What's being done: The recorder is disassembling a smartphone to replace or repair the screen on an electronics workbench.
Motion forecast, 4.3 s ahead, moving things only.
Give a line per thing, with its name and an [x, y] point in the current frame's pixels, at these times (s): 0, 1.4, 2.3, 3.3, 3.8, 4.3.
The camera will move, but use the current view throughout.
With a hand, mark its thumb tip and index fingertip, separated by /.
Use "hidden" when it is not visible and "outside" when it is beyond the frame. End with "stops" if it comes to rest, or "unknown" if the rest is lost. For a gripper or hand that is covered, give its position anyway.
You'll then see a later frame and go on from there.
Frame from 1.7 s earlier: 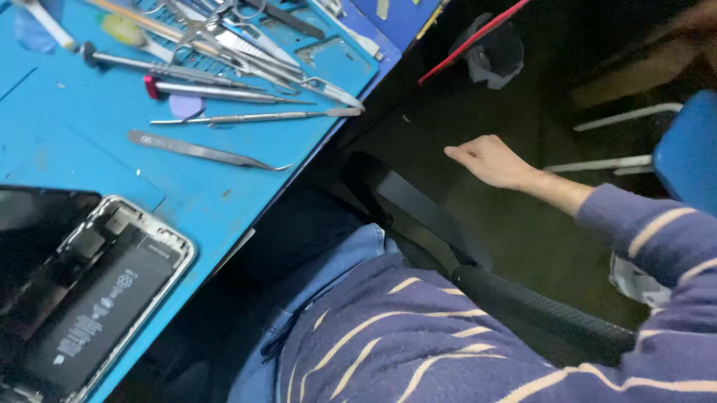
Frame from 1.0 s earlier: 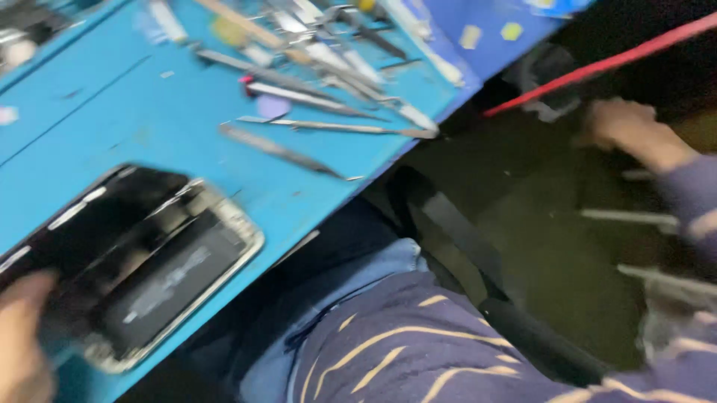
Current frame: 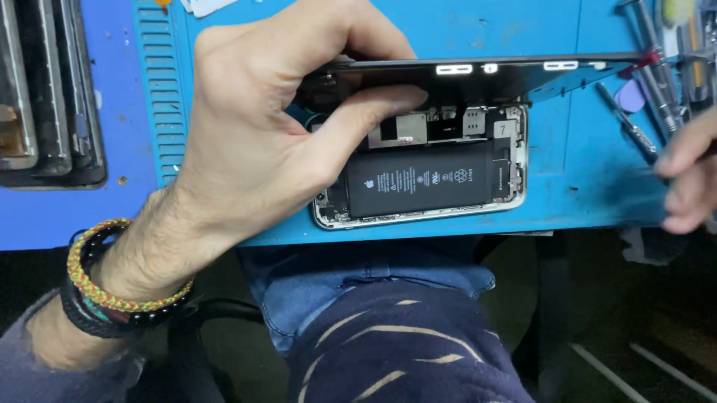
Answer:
opened smartphone with cracked screen: [426, 148] [447, 230] [455, 215] [444, 215] [442, 211] [448, 205]
black curved tweezers: hidden [624, 103] [641, 163] [605, 166] [625, 176] [595, 159]
left hand: [382, 100]/[380, 85] [428, 182]/[423, 165] [416, 192]/[409, 171] [469, 177]/[478, 133] [492, 157]/[488, 133] [486, 172]/[487, 140]
right hand: [610, 169]/[614, 145] [656, 140]/[616, 139] [600, 215]/[571, 190] [565, 216]/[537, 215] [576, 220]/[553, 227] unknown

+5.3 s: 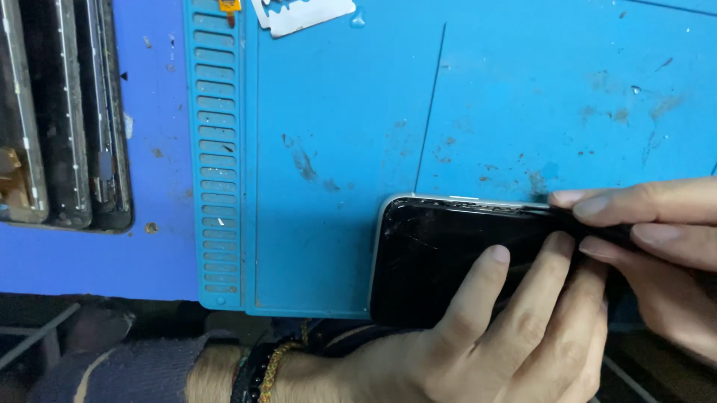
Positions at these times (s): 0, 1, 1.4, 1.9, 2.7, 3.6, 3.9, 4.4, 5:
opened smartphone with cracked screen: [487, 262] [490, 262] [488, 262] [488, 261] [490, 256] [498, 258] [500, 255] [503, 253] [510, 248]
black curved tweezers: [616, 233] [630, 236] [617, 239] [616, 233] [616, 221] [618, 245] [614, 249] [614, 242] [615, 250]
left hand: [563, 346]/[558, 288] [559, 338]/[562, 288] [558, 337]/[556, 288] [556, 337]/[556, 282] [567, 344]/[554, 285] [553, 334]/[553, 291] [539, 331]/[543, 295] [563, 351]/[551, 299] [562, 368]/[543, 318]
right hand: [623, 242]/[640, 220] [658, 236]/[630, 225] [652, 235]/[607, 224] [653, 222]/[602, 214] [612, 216]/[597, 207] [663, 237]/[611, 220] [645, 248]/[592, 231] [644, 240]/[592, 223] [655, 255]/[609, 230]

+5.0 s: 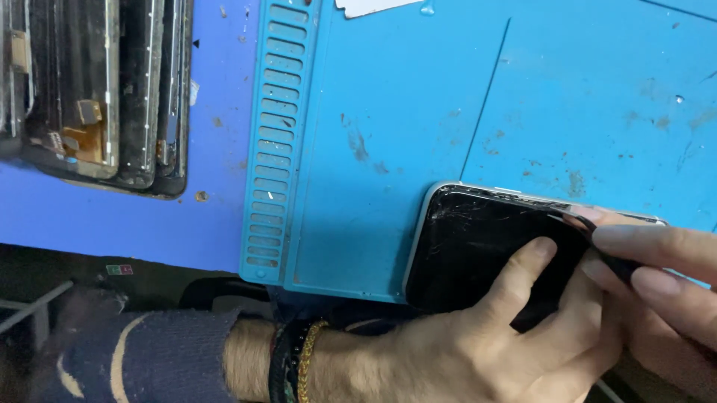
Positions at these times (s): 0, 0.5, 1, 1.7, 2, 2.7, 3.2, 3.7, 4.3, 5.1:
black curved tweezers: [618, 264] [620, 250] [642, 227] [626, 237] [632, 230] [624, 232] [644, 224] outside outside outside
left hand: [578, 371]/[561, 322] [590, 366]/[561, 321] [593, 359]/[570, 314] [591, 366]/[571, 314] [586, 358]/[567, 311] [576, 356]/[568, 308] [591, 372]/[602, 332] [637, 249]/[652, 229] [646, 243]/[614, 247] [663, 246]/[646, 254]
right hand: [658, 271]/[614, 244] [647, 259]/[599, 235] [623, 237]/[598, 218] [620, 237]/[621, 214] [612, 237]/[619, 222] [653, 241]/[644, 220] [656, 227]/[644, 209] [647, 216]/[668, 217] [676, 215]/[665, 197] [678, 208]/[663, 201]

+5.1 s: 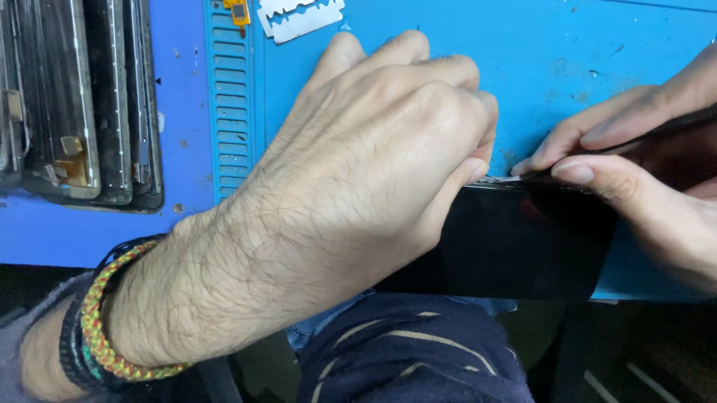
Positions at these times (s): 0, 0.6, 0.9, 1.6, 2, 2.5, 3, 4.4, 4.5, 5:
black curved tweezers: [627, 146] [636, 100] [637, 102] [645, 117] [656, 101] [656, 105] [656, 123] [671, 125] [675, 126] [676, 132]
left hand: [474, 168]/[456, 174] [485, 164]/[473, 163] [503, 184]/[484, 170] [492, 170]/[473, 175] [495, 177]/[487, 164] [511, 185]/[496, 175] [512, 178]/[493, 180] [498, 184]/[484, 183] [499, 185]/[487, 184] [531, 188]/[542, 173]
right hand: [566, 161]/[554, 158] [582, 132]/[599, 104] [576, 131]/[606, 94] [585, 144]/[609, 109] [593, 137]/[611, 113] [588, 138]/[614, 103] [601, 148]/[627, 112] [611, 147]/[633, 117] [612, 146]/[631, 125] [613, 146]/[613, 148]

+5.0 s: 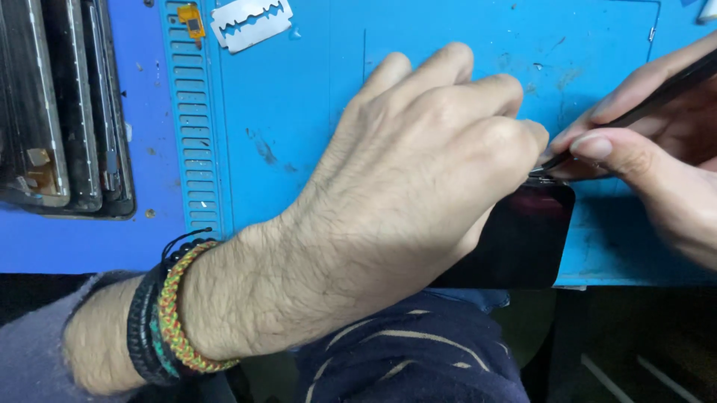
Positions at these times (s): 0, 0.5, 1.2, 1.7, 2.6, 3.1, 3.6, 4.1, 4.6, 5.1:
black curved tweezers: [641, 110] [644, 128] [646, 142] [671, 116] [649, 152] [649, 152] [665, 119] [645, 77] [657, 142] [651, 151]
left hand: [500, 174]/[509, 159] [481, 168]/[504, 156] [501, 165]/[505, 161] [480, 168]/[505, 163] [519, 168]/[507, 164] [521, 170]/[508, 166] [520, 174]/[530, 168] [557, 182]/[549, 159] [509, 176]/[548, 158] [497, 167]/[544, 153]
right hand: [583, 127]/[583, 130] [639, 117]/[626, 120] [606, 154]/[618, 123] [629, 135]/[638, 106] [608, 157]/[628, 131] [606, 159]/[631, 130] [604, 148]/[627, 123] [593, 128]/[611, 98] [649, 146]/[658, 118] [613, 158]/[631, 128]

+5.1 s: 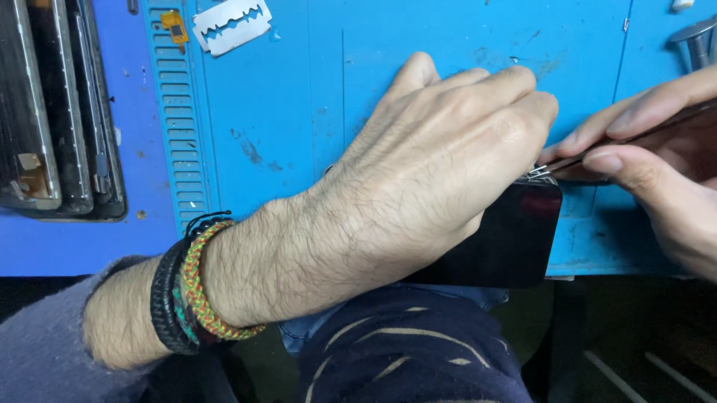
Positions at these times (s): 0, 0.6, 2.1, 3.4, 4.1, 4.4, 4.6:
black curved tweezers: [639, 137] [643, 79] hidden hidden [622, 147] hidden hidden
left hand: [482, 158]/[527, 141] [526, 159]/[527, 147] [394, 125]/[387, 108] [343, 158]/[310, 158] [319, 115]/[299, 133] [378, 94]/[391, 42] [332, 149]/[321, 47]
right hand: [601, 146]/[618, 114] [584, 120]/[597, 97] [538, 134]/[554, 76] unknown

